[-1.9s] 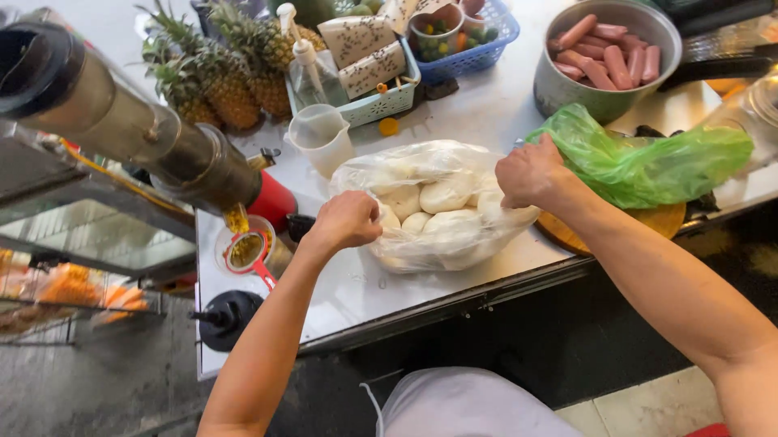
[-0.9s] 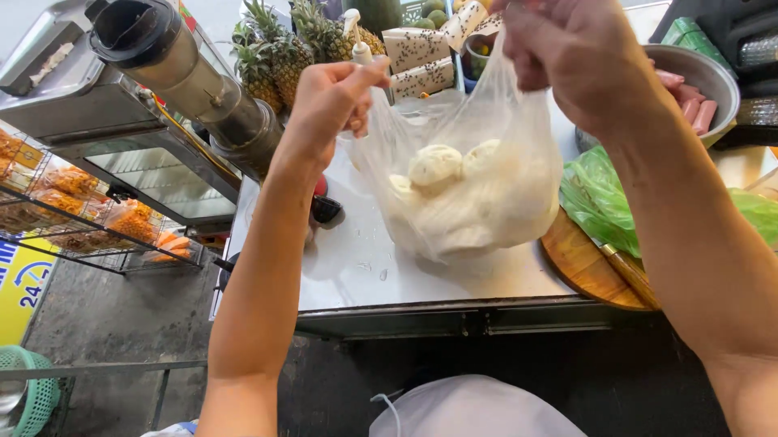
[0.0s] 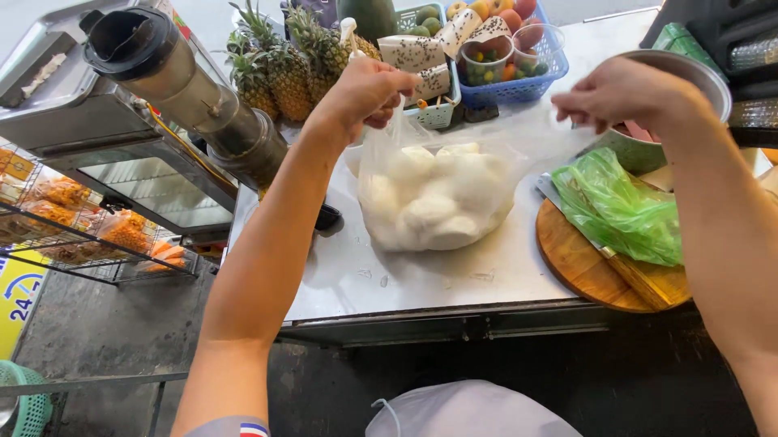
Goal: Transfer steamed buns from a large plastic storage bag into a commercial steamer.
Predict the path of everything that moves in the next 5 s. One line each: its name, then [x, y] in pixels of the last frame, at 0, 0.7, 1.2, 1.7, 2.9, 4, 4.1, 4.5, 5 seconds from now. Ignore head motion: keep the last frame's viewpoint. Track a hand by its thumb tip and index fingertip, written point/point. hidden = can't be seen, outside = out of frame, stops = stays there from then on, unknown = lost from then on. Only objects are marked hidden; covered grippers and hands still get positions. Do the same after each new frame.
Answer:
translucent plastic bag of white buns: [438, 188] [457, 204] [459, 216] [451, 214] [468, 243] [462, 247] [463, 249] [470, 255] [474, 252]
left hand: [415, 76]/[408, 93] [458, 38]/[482, 97] [443, 160]/[437, 154] [461, 132]/[445, 136] [409, 166]/[403, 180] [484, 175]/[499, 145] [485, 176]/[508, 149] [481, 157]/[478, 153] [472, 223]/[481, 210]
right hand: [556, 102]/[561, 122] [440, 92]/[435, 110] [462, 126]/[463, 137] [459, 156]/[462, 163] [567, 287]/[570, 304] [470, 190]/[466, 203] [467, 198]/[469, 213] [464, 207]/[473, 224] [486, 221]/[482, 218]

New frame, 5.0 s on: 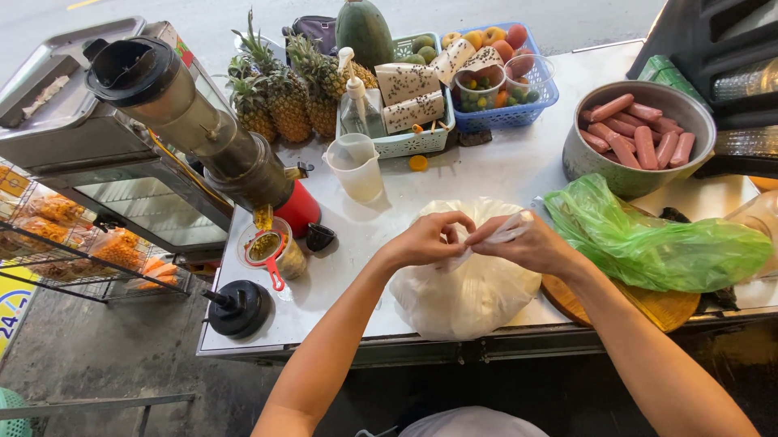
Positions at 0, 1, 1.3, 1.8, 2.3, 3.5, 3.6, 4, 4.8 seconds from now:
translucent plastic bag of white buns: [466, 277] [458, 274] [459, 273] [461, 269] [462, 275] [464, 269] [463, 268] [459, 266] [717, 404]
green plastic bag: [653, 243] [653, 243] [653, 243] [653, 243] [653, 243] [653, 243] [641, 239] [619, 220] outside
left hand: [464, 248]/[473, 234] [449, 221]/[459, 220] [451, 226]/[463, 225] [453, 220]/[464, 223] [456, 232]/[461, 225] [462, 239]/[462, 230] [462, 236]/[461, 230] [431, 216]/[427, 222] [700, 267]/[690, 277]
right hand: [477, 246]/[474, 242] [467, 225]/[475, 215] [467, 226]/[474, 215] [468, 222]/[479, 212] [477, 225]/[472, 225] [541, 212]/[557, 189] [576, 249]/[605, 200] [641, 241]/[666, 211] outside

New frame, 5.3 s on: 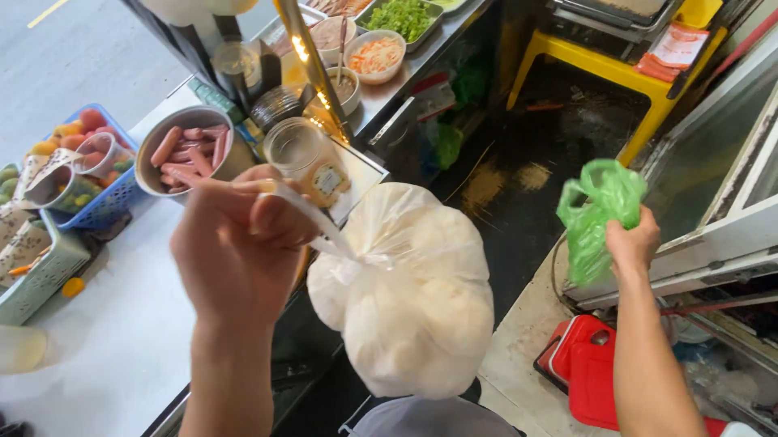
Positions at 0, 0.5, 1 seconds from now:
translucent plastic bag of white buns: [407, 289] [500, 49] outside
green plastic bag: [598, 218] [605, 151] [614, 133]
left hand: [249, 193]/[247, 217] [492, 25]/[481, 33] [464, 4]/[455, 2]
right hand: [612, 221]/[629, 205] [618, 144]/[627, 125] [620, 125]/[611, 119]

